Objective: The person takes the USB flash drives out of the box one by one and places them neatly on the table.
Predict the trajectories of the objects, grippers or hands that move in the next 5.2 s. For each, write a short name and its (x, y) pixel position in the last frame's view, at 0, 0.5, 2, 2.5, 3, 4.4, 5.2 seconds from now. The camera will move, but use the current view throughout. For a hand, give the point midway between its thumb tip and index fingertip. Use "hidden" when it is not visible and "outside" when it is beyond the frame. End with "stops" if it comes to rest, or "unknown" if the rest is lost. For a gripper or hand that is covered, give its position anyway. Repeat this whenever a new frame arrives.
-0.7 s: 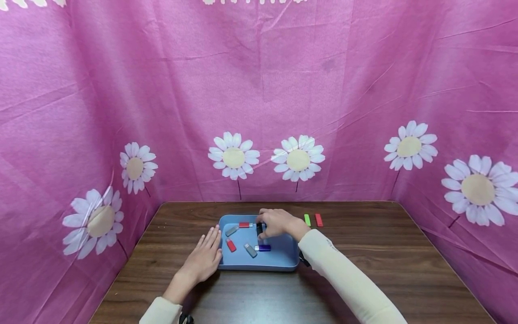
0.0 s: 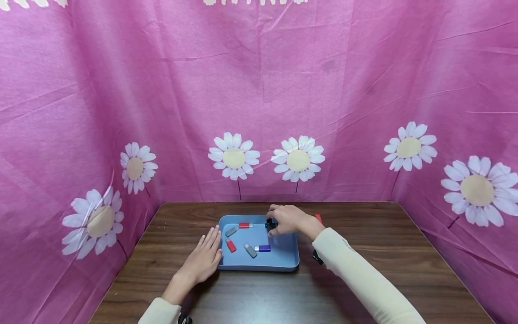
black USB flash drive: (270, 225) (276, 224) (299, 220) (312, 219) (323, 217) (330, 218) (329, 218)
right hand: (272, 230) (278, 229) (303, 224) (315, 223) (328, 220) (335, 220) (335, 222)

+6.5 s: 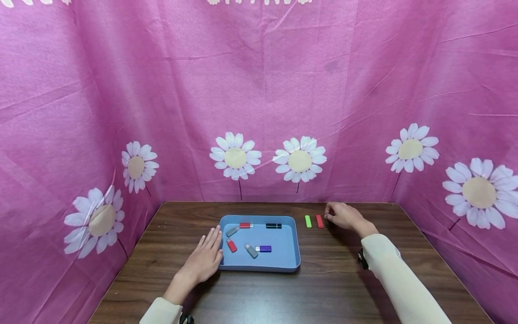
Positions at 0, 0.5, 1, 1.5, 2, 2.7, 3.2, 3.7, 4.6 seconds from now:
black USB flash drive with silver band: (274, 226) (274, 226) (274, 226) (274, 226) (274, 226) (266, 230) stops
right hand: (333, 218) (321, 215) (303, 215) (288, 218) (280, 225) (272, 237) (272, 232) (266, 236) (269, 238)

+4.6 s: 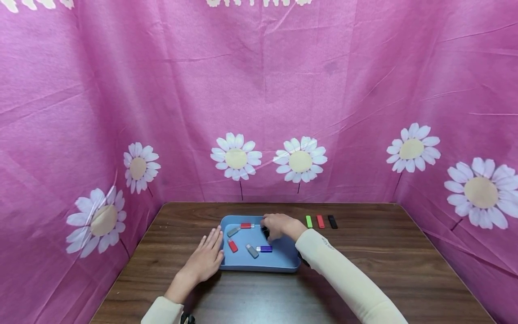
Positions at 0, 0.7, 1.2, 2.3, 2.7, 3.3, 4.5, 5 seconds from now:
black USB flash drive with silver band: (265, 232) (267, 232) (271, 232) (287, 225) (296, 223) (314, 220) (336, 217) (342, 218)
right hand: (269, 238) (270, 238) (274, 237) (290, 229) (300, 227) (319, 223) (341, 220) (347, 220)

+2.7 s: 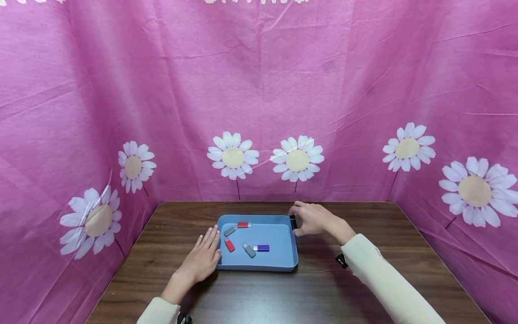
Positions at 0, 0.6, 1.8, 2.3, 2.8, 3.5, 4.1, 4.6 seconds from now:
black USB flash drive with silver band: (293, 222) (311, 219) (333, 216) (338, 217) (340, 218) (342, 221) (341, 221) hidden
right hand: (297, 226) (316, 222) (338, 218) (344, 219) (348, 220) (349, 223) (347, 222) (330, 217)

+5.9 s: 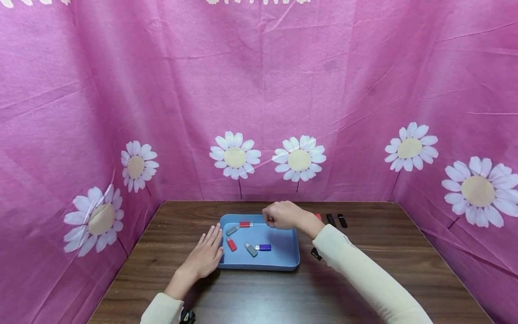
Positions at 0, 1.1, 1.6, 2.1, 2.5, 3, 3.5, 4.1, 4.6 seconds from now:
gray USB flash drive: (252, 249) (251, 248) (250, 246) (250, 244) (251, 242) (255, 239) (258, 236) (269, 234) (280, 231)
right hand: (274, 226) (251, 251) (251, 252) (251, 251) (251, 249) (255, 246) (260, 240) (271, 237) (282, 236)

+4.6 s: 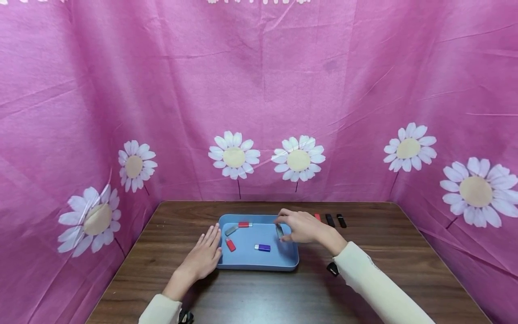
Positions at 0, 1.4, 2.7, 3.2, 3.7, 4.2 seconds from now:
gray USB flash drive: (279, 231) (306, 237) (312, 247) stops
right hand: (282, 236) (310, 239) (314, 250) (311, 244) (294, 239) (268, 233)

